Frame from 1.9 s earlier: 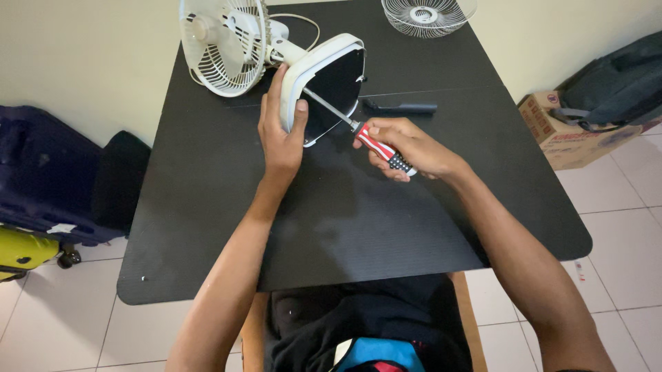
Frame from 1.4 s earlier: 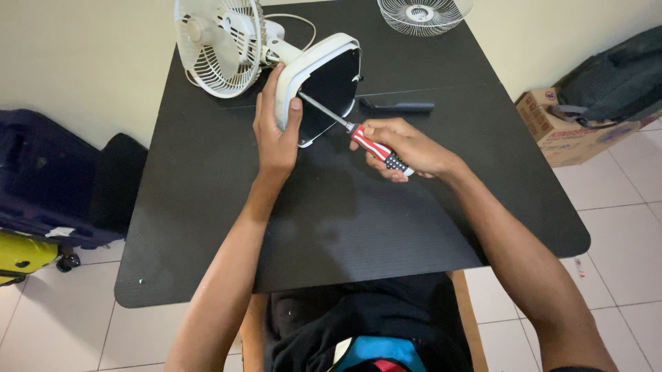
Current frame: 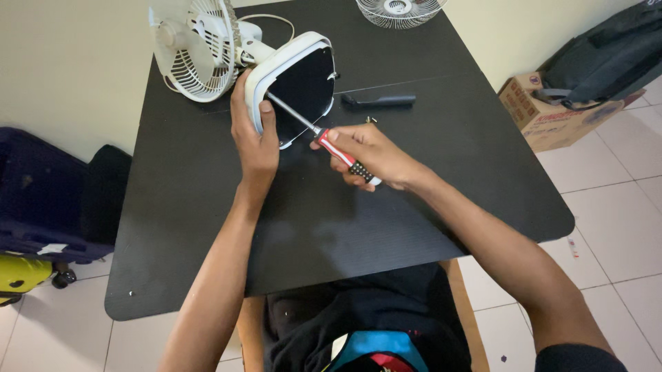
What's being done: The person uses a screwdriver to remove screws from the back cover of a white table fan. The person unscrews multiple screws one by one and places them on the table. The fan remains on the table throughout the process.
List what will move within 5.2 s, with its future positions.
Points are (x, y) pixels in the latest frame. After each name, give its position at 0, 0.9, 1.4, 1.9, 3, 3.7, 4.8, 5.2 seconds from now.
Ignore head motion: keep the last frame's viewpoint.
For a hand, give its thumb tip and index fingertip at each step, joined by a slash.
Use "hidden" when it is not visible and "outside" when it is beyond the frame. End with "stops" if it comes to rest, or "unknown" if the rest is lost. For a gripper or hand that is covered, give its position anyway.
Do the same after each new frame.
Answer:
left hand: (264, 101)/(249, 73) (263, 102)/(246, 72) (260, 101)/(242, 69) (260, 101)/(243, 71) (249, 93)/(249, 75) (253, 96)/(253, 79) (251, 97)/(251, 80) (248, 97)/(247, 78)
right hand: (330, 132)/(315, 150) (323, 144)/(314, 138) (319, 140)/(315, 150) (325, 127)/(304, 145) (325, 135)/(302, 136) (324, 149)/(315, 117) (336, 128)/(304, 125) (343, 134)/(316, 105)

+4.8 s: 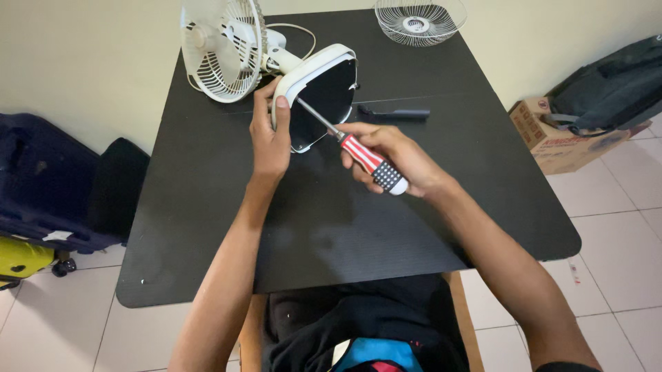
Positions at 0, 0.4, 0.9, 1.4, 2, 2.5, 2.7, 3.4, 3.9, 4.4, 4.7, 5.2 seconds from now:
screwdriver with stars-and-stripes handle: (350, 144) (353, 138) (357, 134) (356, 115) (358, 125) (361, 120) (361, 119) (360, 119) (361, 118) stops
right hand: (362, 133)/(330, 128) (369, 139)/(343, 109) (375, 138)/(357, 122) (373, 136)/(355, 115) (377, 133)/(381, 120) (380, 129)/(384, 117) (377, 129)/(381, 117) (388, 115)/(386, 114) (371, 137)/(381, 104) (382, 126)/(389, 106) (375, 137)/(387, 103) (376, 134)/(389, 103)

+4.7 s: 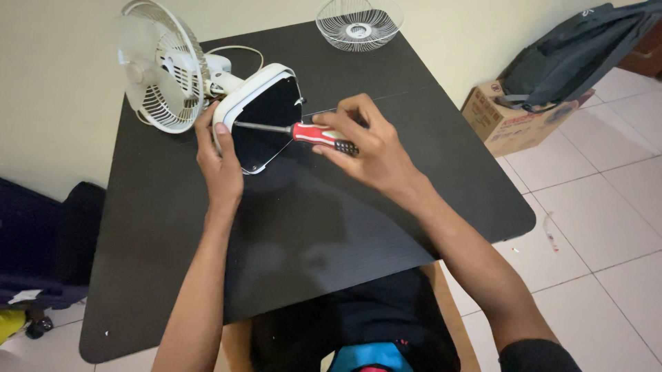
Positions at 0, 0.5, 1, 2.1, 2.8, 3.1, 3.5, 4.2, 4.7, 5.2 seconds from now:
left hand: (219, 124)/(216, 104) (220, 124)/(216, 104) (219, 122)/(216, 103) (219, 126)/(216, 106) (224, 126)/(217, 106) (226, 124)/(218, 106) (223, 124)/(216, 107) (223, 125)/(216, 108) (222, 126)/(217, 107) (234, 131)/(217, 106)
right hand: (315, 152)/(320, 117) (314, 149)/(321, 118) (321, 144)/(324, 122) (319, 148)/(322, 117) (320, 155)/(324, 123) (321, 146)/(324, 122) (322, 150)/(325, 115) (322, 140)/(323, 122) (317, 154)/(321, 124) (319, 143)/(320, 118)

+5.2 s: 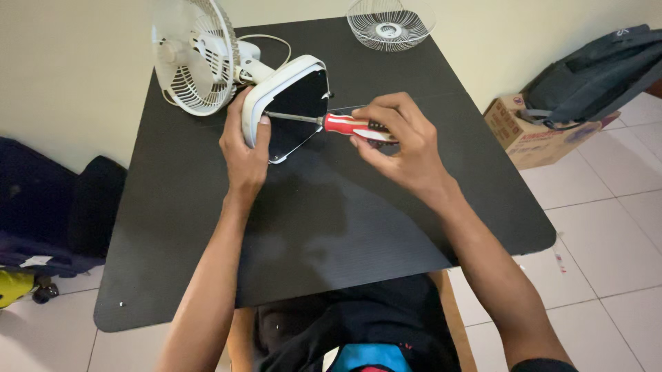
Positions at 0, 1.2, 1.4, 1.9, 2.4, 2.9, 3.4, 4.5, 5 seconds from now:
right hand: (351, 136)/(356, 111) (350, 135)/(355, 117) (348, 141)/(354, 117) (350, 138)/(357, 120) (353, 136)/(356, 124) (344, 144)/(352, 113) (350, 137)/(353, 120) (344, 150)/(365, 125) (345, 155)/(361, 122)

